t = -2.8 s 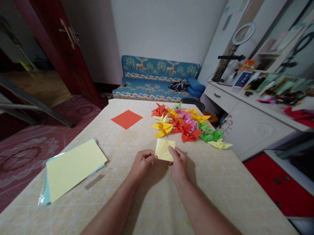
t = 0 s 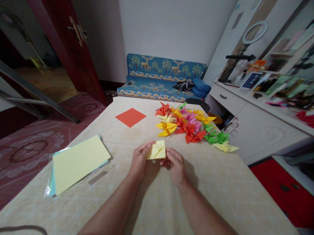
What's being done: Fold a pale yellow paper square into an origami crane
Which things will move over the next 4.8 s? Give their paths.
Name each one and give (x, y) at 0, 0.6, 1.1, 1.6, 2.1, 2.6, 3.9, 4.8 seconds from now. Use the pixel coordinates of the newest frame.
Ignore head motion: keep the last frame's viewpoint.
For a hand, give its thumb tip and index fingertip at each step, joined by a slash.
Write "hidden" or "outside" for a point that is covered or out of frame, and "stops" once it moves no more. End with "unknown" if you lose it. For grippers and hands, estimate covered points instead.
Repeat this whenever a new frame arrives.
pale yellow folded origami paper: (157, 151) (162, 155) (160, 156) (163, 154) (158, 151) (158, 151) (160, 151) (161, 150)
left hand: (152, 145)/(155, 143) (159, 149)/(161, 149) (160, 152)/(161, 148) (158, 152)/(160, 143) (153, 148)/(155, 143) (153, 149)/(155, 144) stops
right hand: (167, 153)/(161, 152) (164, 152)/(161, 153) (164, 152)/(163, 159) (169, 149)/(164, 154) (169, 150)/(163, 157) stops

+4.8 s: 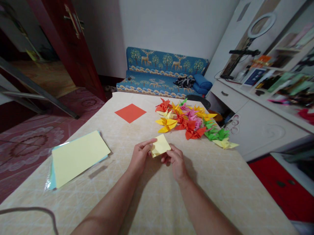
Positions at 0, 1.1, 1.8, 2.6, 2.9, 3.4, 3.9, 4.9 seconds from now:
pale yellow folded origami paper: (160, 146) (159, 158) (163, 153) (160, 157) (162, 158) (162, 156) (160, 157) (165, 152)
left hand: (155, 145)/(157, 140) (156, 144)/(160, 150) (157, 153)/(162, 146) (159, 151)/(162, 146) (162, 150)/(165, 147) (160, 153)/(162, 147) (159, 152)/(162, 150) (156, 142)/(165, 147)
right hand: (167, 152)/(163, 153) (162, 154)/(160, 148) (166, 153)/(163, 144) (163, 152)/(163, 145) (165, 149)/(166, 153) (168, 154)/(165, 148) (165, 152)/(162, 151) (167, 148)/(167, 146)

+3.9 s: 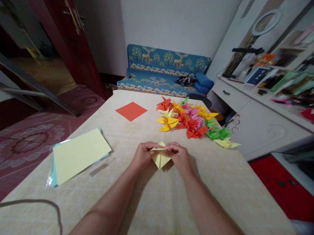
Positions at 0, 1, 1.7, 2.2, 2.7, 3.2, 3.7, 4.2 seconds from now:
pale yellow folded origami paper: (161, 155) (166, 151) (167, 155) stops
left hand: (160, 151)/(163, 149) (158, 141)/(166, 146) (163, 146)/(169, 148) (163, 146)/(167, 147) (164, 147)/(167, 146) (167, 149)/(169, 146) (166, 148)/(167, 146) (163, 150)/(166, 145)
right hand: (166, 150)/(164, 149) (168, 146)/(168, 145) (166, 150)/(168, 144) (167, 148)/(169, 143) (166, 149)/(166, 145) (168, 149)/(168, 146) stops

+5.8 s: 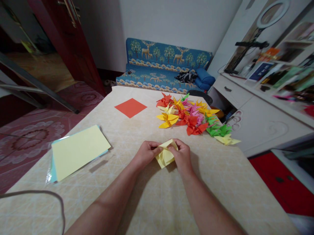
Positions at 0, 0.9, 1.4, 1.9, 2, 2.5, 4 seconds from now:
pale yellow folded origami paper: (166, 154) (166, 156) (167, 157) (167, 157) (167, 157) (166, 157) (160, 137)
left hand: (165, 149)/(167, 149) (166, 150)/(165, 156) (167, 151)/(166, 156) (167, 151)/(167, 155) (167, 151)/(166, 155) (167, 151)/(164, 157) (157, 137)/(157, 136)
right hand: (169, 147)/(168, 144) (170, 143)/(168, 143) (171, 143)/(169, 143) (175, 140)/(173, 147) (176, 140)/(173, 146) (164, 148)/(166, 146) (162, 146)/(161, 143)

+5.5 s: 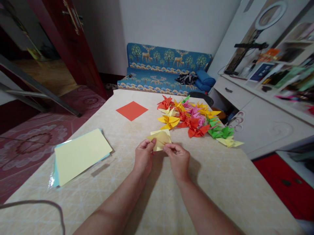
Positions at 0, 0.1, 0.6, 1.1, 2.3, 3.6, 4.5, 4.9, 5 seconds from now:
pale yellow folded origami paper: (160, 140) (160, 140) (161, 141) (163, 141) (164, 138) (166, 139) stops
left hand: (157, 139)/(156, 143) (157, 139)/(156, 142) (158, 140)/(156, 142) (159, 141)/(158, 144) (160, 141)/(160, 139) (164, 143)/(162, 149) (159, 142)/(159, 150) (160, 142)/(161, 150) (165, 146)/(164, 150)
right hand: (164, 147)/(165, 146) (165, 146)/(165, 146) (165, 147)/(169, 149) (163, 147)/(170, 140) (160, 145)/(168, 137) (167, 144)/(167, 148) (167, 146)/(168, 149) (167, 146)/(167, 149) (167, 146)/(166, 149)

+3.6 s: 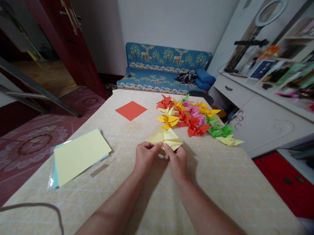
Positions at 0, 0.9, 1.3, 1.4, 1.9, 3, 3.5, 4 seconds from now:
pale yellow folded origami paper: (165, 138) (165, 139) (165, 139) (166, 139) (163, 140) (162, 148) (160, 153) (160, 155)
left hand: (163, 143)/(161, 148) (158, 141)/(158, 149) (159, 142)/(160, 150) (164, 146)/(163, 150) (161, 143)/(159, 149) (159, 143)/(158, 143) (162, 147)/(160, 143) (164, 149)/(163, 147)
right hand: (166, 144)/(166, 147) (166, 145)/(168, 148) (166, 145)/(166, 148) (166, 145)/(165, 148) (167, 144)/(165, 145) (170, 143)/(172, 140) (168, 146)/(168, 145) (169, 145)/(165, 146)

